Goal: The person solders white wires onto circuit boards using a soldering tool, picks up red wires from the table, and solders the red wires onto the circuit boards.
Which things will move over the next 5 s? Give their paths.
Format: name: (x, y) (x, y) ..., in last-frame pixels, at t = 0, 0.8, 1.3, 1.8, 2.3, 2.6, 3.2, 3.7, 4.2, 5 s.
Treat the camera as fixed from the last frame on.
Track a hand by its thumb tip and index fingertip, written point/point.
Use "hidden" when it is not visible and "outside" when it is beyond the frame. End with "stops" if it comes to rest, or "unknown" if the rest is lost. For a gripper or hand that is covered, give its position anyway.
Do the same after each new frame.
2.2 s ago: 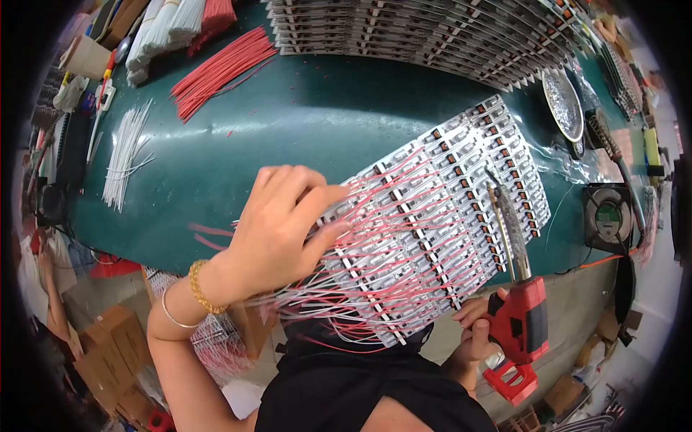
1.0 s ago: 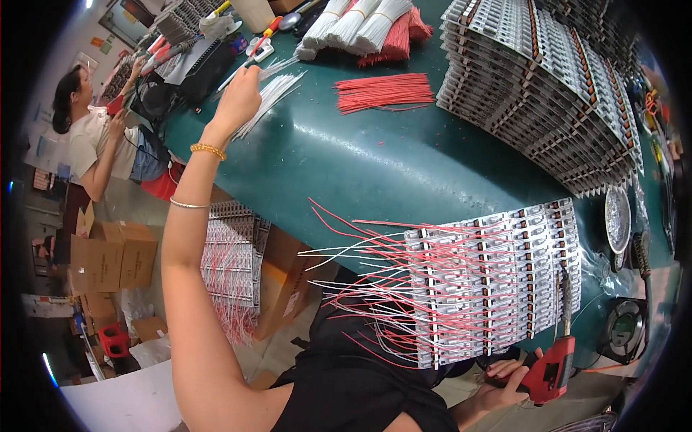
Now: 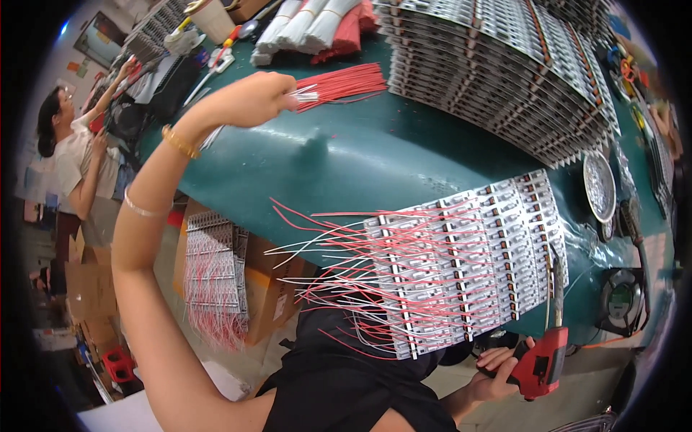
red soldering gun: (547, 348) (581, 314) (543, 289) (541, 294) (543, 297) (605, 315) (620, 313) (538, 311) (538, 312) (541, 320)
bunch of white wires: (290, 98) (443, 174) (441, 183) (442, 183) (443, 184) (440, 182) (458, 168) (457, 194) (463, 201) (464, 206)
left hand: (286, 107)/(279, 108) (456, 183)/(440, 184) (452, 190)/(438, 191) (453, 190)/(437, 190) (455, 190)/(438, 190) (452, 189)/(434, 190) (462, 180)/(449, 182) (460, 203)/(450, 194) (455, 210)/(452, 198) (464, 214)/(461, 204)
right hand: (515, 357)/(531, 336) (538, 350)/(536, 336) (529, 327)/(522, 307) (510, 333)/(521, 312) (515, 338)/(527, 314) (576, 350)/(587, 312) (592, 334)/(594, 307) (505, 354)/(515, 327) (502, 351)/(516, 331) (517, 364)/(517, 333)

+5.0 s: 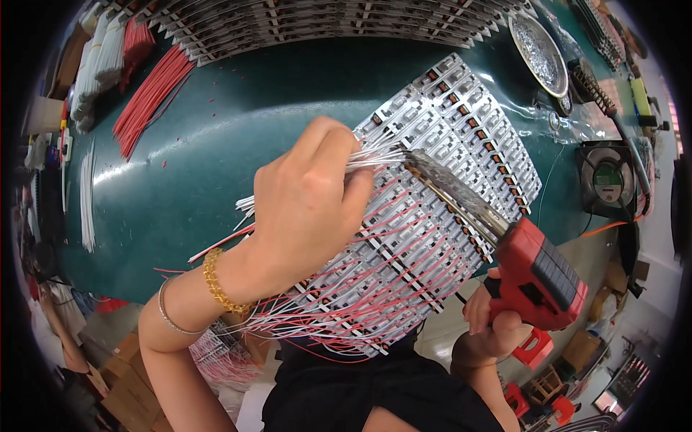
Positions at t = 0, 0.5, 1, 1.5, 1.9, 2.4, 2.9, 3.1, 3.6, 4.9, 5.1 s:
red soldering gun: (523, 251) (520, 258) (522, 265) (514, 268) (516, 270) (529, 275) (523, 283) (513, 277) (517, 277) (530, 291) (524, 291)
bunch of white wires: (355, 162) (357, 163) (353, 165) (361, 174) (364, 175) (261, 101) (368, 183) (370, 187) (378, 189) (376, 200) (381, 199)
left hand: (362, 167)/(351, 158) (357, 166)/(350, 156) (366, 168)/(357, 159) (367, 177)/(363, 172) (366, 175)/(360, 172) (284, 132)/(287, 127) (379, 187)/(368, 179) (374, 188)/(368, 181) (378, 197)/(370, 188) (389, 199)/(379, 196) unknown
right hand: (509, 322)/(499, 267) (494, 324)/(496, 272) (509, 332)/(495, 271) (497, 335)/(488, 285) (495, 333)/(490, 283) (514, 337)/(501, 277) (503, 344)/(498, 285) (493, 339)/(486, 288) (499, 340)/(490, 277) (519, 348)/(504, 286) (511, 350)/(495, 289)

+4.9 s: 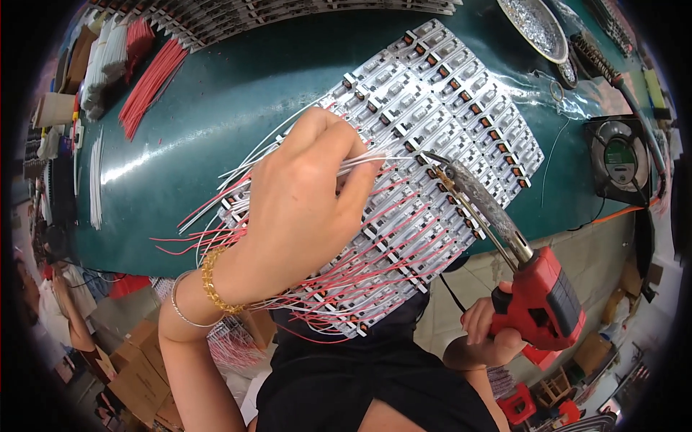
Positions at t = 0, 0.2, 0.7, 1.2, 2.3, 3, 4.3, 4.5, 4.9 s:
red soldering gun: (532, 276) (525, 276) (523, 276) (525, 272) (525, 282) (530, 294) (507, 294) (515, 301) (514, 296)
bunch of white wires: (348, 165) (354, 165) (368, 164) (365, 158) (382, 179) (379, 191) stops
right hand: (516, 342)/(504, 271) (506, 345)/(494, 274) (494, 339)/(489, 281) (500, 338)/(493, 273) (497, 346)/(494, 283) (511, 352)/(503, 288) (471, 345)/(470, 310) (482, 353)/(488, 300) (483, 353)/(492, 293)

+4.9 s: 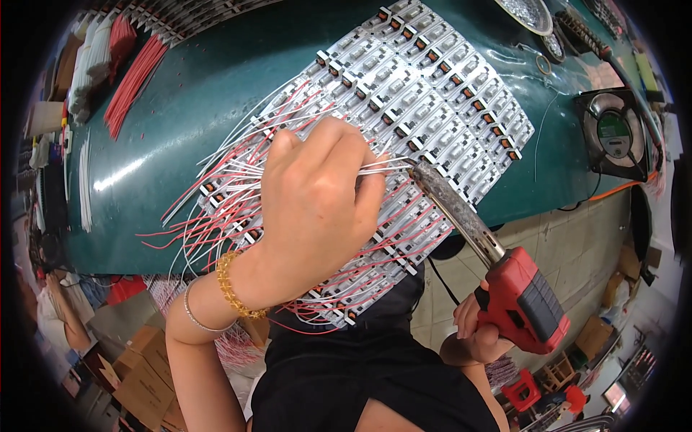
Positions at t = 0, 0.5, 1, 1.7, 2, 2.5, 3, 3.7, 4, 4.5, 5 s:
red soldering gun: (511, 276) (515, 269) (528, 283) (515, 276) (518, 275) (530, 282) (519, 289) (517, 290) (525, 287) (520, 298) (517, 299)
bunch of white wires: (362, 170) (330, 144) (345, 150) (361, 161) (364, 161) (347, 181) (370, 184) (374, 186) (371, 185) (375, 192) (379, 195)
left hand: (370, 164)/(359, 169) (359, 135)/(349, 138) (360, 154)/(353, 145) (362, 168)/(354, 163) (363, 168)/(356, 161) (358, 166)/(345, 172) (384, 177)/(374, 185) (384, 176)/(374, 186) (386, 176)/(376, 183) (386, 182)/(377, 185) (387, 192)/(384, 190)
right hand: (482, 339)/(487, 275) (493, 326)/(493, 271) (504, 344)/(497, 269) (496, 333)/(483, 267) (495, 340)/(485, 267) (506, 344)/(500, 271) (498, 350)/(489, 279) (486, 349)/(492, 285) (501, 348)/(495, 275) (497, 356)/(486, 300) (484, 354)/(487, 300)

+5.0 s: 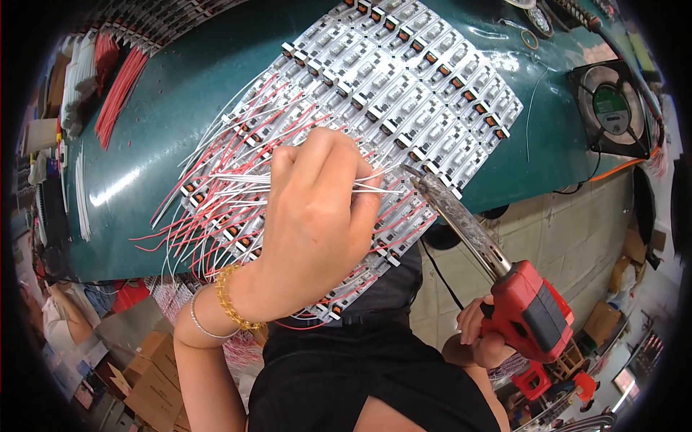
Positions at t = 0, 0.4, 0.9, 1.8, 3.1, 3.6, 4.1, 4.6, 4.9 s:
red soldering gun: (517, 289) (523, 296) (514, 296) (535, 301) (530, 302) (533, 308) (538, 308) (519, 312) (516, 311)
bunch of white wires: (357, 185) (352, 185) (368, 206) (367, 215) (381, 215) (393, 226) (371, 227) (407, 223) (410, 224)
left hand: (365, 181)/(361, 179) (360, 185)/(361, 182) (375, 201)/(374, 196) (382, 210)/(384, 204) (394, 214)/(395, 208) (397, 221)/(409, 212) (391, 219)/(383, 208) (401, 219)/(402, 218) (401, 223)/(400, 222)
right hand: (483, 348)/(485, 290) (499, 356)/(489, 277) (488, 349)/(485, 311) (514, 356)/(502, 286) (509, 357)/(498, 289) (513, 360)/(506, 291) (516, 357)/(506, 294) (509, 357)/(488, 330) (496, 354)/(490, 323)

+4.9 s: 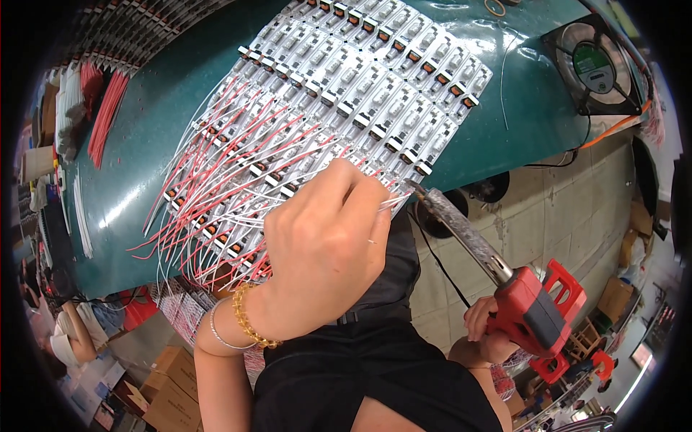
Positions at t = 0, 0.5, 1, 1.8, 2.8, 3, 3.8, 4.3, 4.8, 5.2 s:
red soldering gun: (517, 294) (532, 292) (556, 226) (405, 190) (360, 35) (351, 43) (388, 48) (383, 66) (376, 70) (439, 35)
circuit board panel with wires: (322, 134) (322, 134) (322, 134) (267, 172) stops
bunch of white wires: (383, 207) (382, 210) (175, 223) (139, 185) (191, 86) (190, 86) (183, 85) (194, 90) (202, 84) hidden
left hand: (375, 208)/(371, 206) (372, 207)/(368, 203) (181, 214)/(178, 216) (137, 170)/(141, 168) (198, 75)/(203, 80) (199, 75)/(203, 81) (190, 72)/(194, 77) (208, 78)/(203, 80) (213, 72)/(209, 78) (240, 64)/(240, 67)
right hand: (497, 342)/(490, 309) (509, 348)/(496, 275) (490, 247)/(513, 207) (375, 210)/(383, 191) (350, 108)/(370, 102) (339, 114)/(366, 108) (357, 141)/(384, 102) (365, 157)/(389, 112) (363, 148)/(384, 121) (484, 120)/(429, 151)

